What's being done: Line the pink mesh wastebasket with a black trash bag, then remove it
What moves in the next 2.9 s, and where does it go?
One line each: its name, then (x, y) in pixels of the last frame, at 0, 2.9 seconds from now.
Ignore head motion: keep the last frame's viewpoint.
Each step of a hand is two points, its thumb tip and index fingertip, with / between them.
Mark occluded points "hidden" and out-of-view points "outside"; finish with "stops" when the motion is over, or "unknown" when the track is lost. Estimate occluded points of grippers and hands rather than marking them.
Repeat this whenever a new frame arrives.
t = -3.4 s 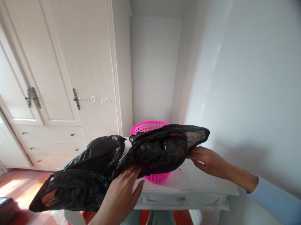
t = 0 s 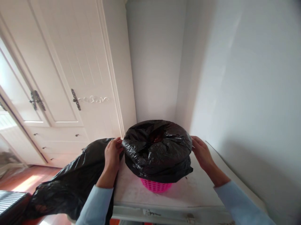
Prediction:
black trash bag: (158, 150) (176, 156)
left hand: (114, 141)/(118, 140) (143, 172)/(142, 164)
right hand: (188, 139)/(186, 142) (218, 169)/(208, 161)

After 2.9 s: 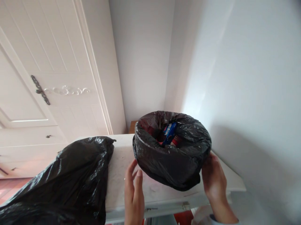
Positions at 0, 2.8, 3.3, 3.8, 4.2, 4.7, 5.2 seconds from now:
black trash bag: (171, 149) (170, 147) (170, 147) (170, 147) (170, 147) (165, 149) (156, 152)

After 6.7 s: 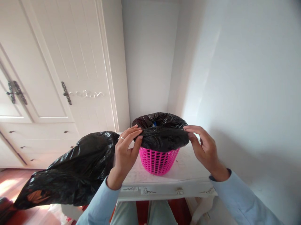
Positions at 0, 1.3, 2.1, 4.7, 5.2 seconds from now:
black trash bag: (160, 133) (157, 127) (151, 127) (163, 116) (172, 120)
left hand: (140, 137)/(143, 131) (168, 142)/(174, 138) (144, 137)/(154, 138) (150, 141)/(162, 142) (154, 143)/(159, 128)
right hand: (190, 135)/(186, 131) (181, 141)/(179, 142) (171, 142)/(173, 141) (160, 78)/(160, 73) (194, 92)/(193, 87)

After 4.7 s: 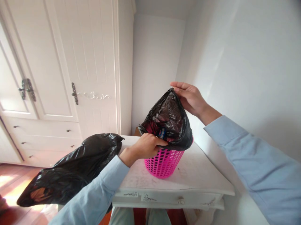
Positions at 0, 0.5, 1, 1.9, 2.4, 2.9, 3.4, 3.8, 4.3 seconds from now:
black trash bag: (168, 122) (176, 127) (174, 130) (176, 127) (173, 128) (173, 127) (167, 123) stops
left hand: (156, 147)/(167, 148) (160, 149)/(165, 135) (133, 135)/(132, 131) (125, 100)/(127, 103) (141, 121)/(142, 113) (144, 109)/(146, 109) (134, 107)/(134, 115) (123, 114)/(126, 117) (138, 111)/(137, 113)
right hand: (171, 90)/(171, 85) (201, 104)/(200, 99) (195, 99)/(191, 98) (199, 102)/(196, 98) (197, 132)/(190, 113) (188, 116)/(184, 101) (196, 110)/(198, 109) (205, 123)/(204, 121) (193, 116)/(191, 118)

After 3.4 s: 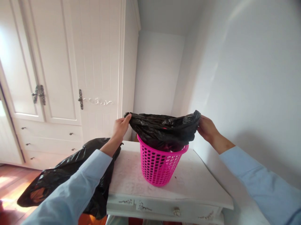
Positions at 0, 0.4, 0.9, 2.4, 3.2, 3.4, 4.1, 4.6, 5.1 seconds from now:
black trash bag: (164, 130) (163, 132) (163, 132) (159, 137) (160, 135) (163, 139) (165, 137) (167, 141) (167, 139)
left hand: (133, 114)/(133, 121) (123, 121)/(126, 123) (137, 118)/(136, 119) (120, 124)/(125, 126) (131, 115)/(136, 120) (136, 115)/(143, 120) (159, 127)/(162, 123) (160, 121)/(159, 125) (164, 134)/(160, 130)
right hand: (191, 118)/(193, 117) (200, 131)/(200, 129) (188, 124)/(187, 126) (197, 126)/(192, 127) (192, 118)/(187, 125) (187, 118)/(183, 126) (173, 128)/(172, 126) (171, 125)/(170, 126) (167, 125)/(169, 122)

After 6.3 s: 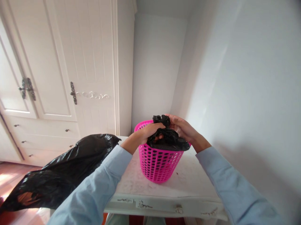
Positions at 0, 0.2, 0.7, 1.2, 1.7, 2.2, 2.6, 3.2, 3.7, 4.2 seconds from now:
black trash bag: (166, 137) (166, 135) (166, 131) (162, 133) (162, 133) (164, 132) stops
right hand: (171, 119)/(165, 117) (172, 119)/(170, 116) (172, 118)/(171, 114) (163, 128)/(162, 124) (163, 127)/(162, 115) (163, 125)/(163, 124) (165, 123)/(164, 122) (171, 115)/(166, 119) (167, 122)/(167, 115) (168, 123)/(167, 117)

